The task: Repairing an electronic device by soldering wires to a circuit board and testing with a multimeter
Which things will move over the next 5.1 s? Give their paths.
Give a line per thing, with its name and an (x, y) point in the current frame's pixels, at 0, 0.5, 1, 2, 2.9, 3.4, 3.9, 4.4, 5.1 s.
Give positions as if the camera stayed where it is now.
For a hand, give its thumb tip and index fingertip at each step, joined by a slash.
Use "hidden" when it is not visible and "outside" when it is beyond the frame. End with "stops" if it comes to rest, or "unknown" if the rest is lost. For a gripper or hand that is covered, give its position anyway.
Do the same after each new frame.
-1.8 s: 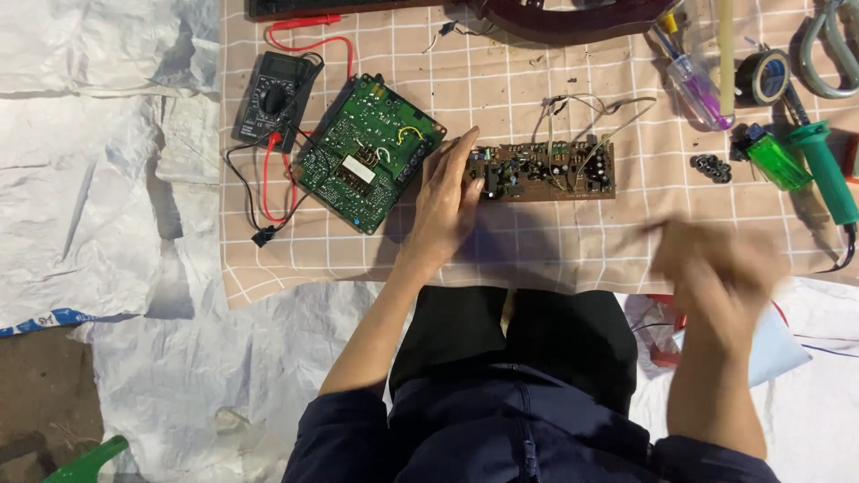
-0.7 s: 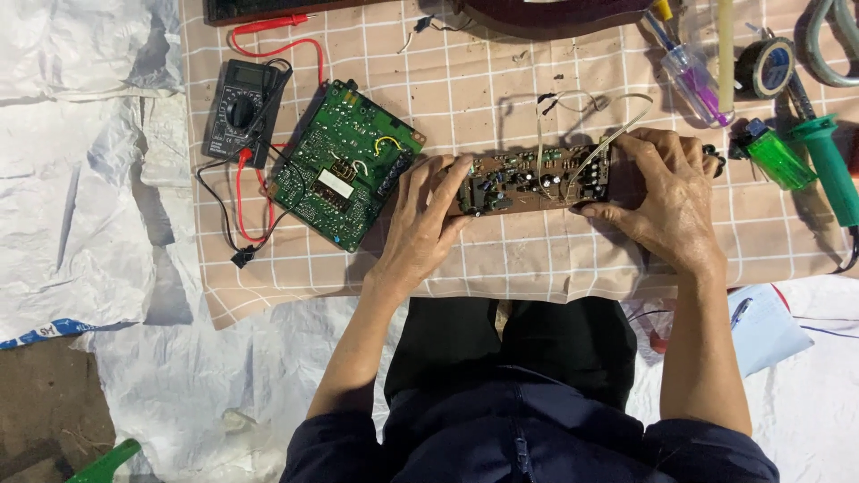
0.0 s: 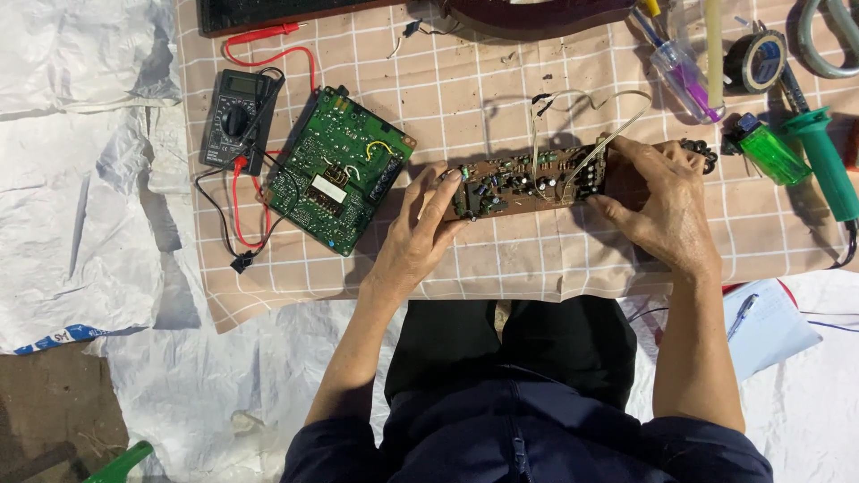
black electrical tape roll: (756, 63) (756, 63) (756, 63) (756, 63) (756, 63) (756, 63) (756, 62) (762, 113) (567, 286)
left hand: (467, 224)/(457, 178) (469, 220)/(458, 181) (468, 224)/(451, 169) (477, 226)/(466, 194) (476, 233)/(461, 171) (468, 236)/(443, 185) (422, 230)/(416, 207) (413, 229)/(412, 209) (562, 333)/(572, 317)
right hand: (596, 199)/(615, 139) (594, 199)/(615, 138) (709, 179)/(711, 145) (741, 195)/(736, 189) (739, 195)/(736, 189) (846, 149)/(831, 139) (771, 90)/(778, 67) (759, 157)/(769, 142) (600, 317)/(582, 308)

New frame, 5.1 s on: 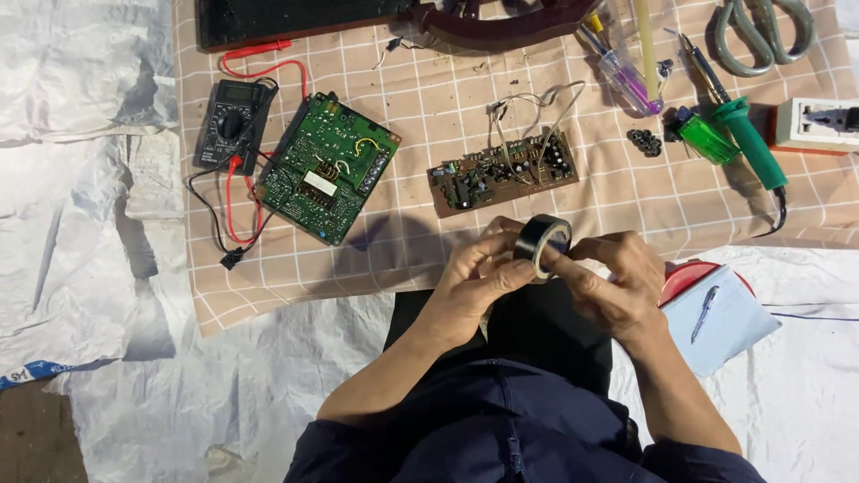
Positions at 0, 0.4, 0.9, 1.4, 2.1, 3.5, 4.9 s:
black electrical tape roll: (542, 247) (539, 249) (525, 258) (496, 282) (501, 303) (438, 245) (441, 213)
left hand: (540, 271)/(547, 260) (538, 280)/(530, 278) (531, 284)/(524, 281) (509, 300)/(501, 260) (521, 313)/(520, 282) (438, 263)/(439, 258) (425, 215)/(423, 203)
right hand: (573, 272)/(557, 266) (583, 270)/(580, 240) (553, 266)/(561, 269) (520, 290)/(520, 291) (524, 289)/(523, 291) (510, 465)/(514, 431) (733, 52)/(754, 30)

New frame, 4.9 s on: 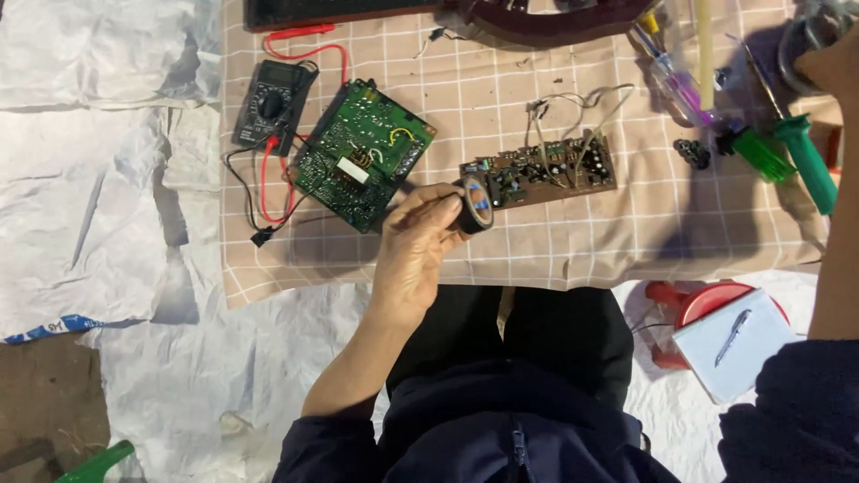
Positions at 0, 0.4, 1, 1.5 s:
black electrical tape roll: (474, 205) (486, 206) (535, 223) (538, 231)
gray-handled scissors: (819, 38) (796, 86) (636, 225) (645, 233)
left hand: (457, 205)/(456, 193) (473, 196)/(471, 187) (532, 212)/(523, 211) (541, 223)/(532, 221)
right hand: (798, 57)/(826, 34) (750, 134)/(774, 109) (621, 252)/(660, 200) (630, 270)/(673, 208)

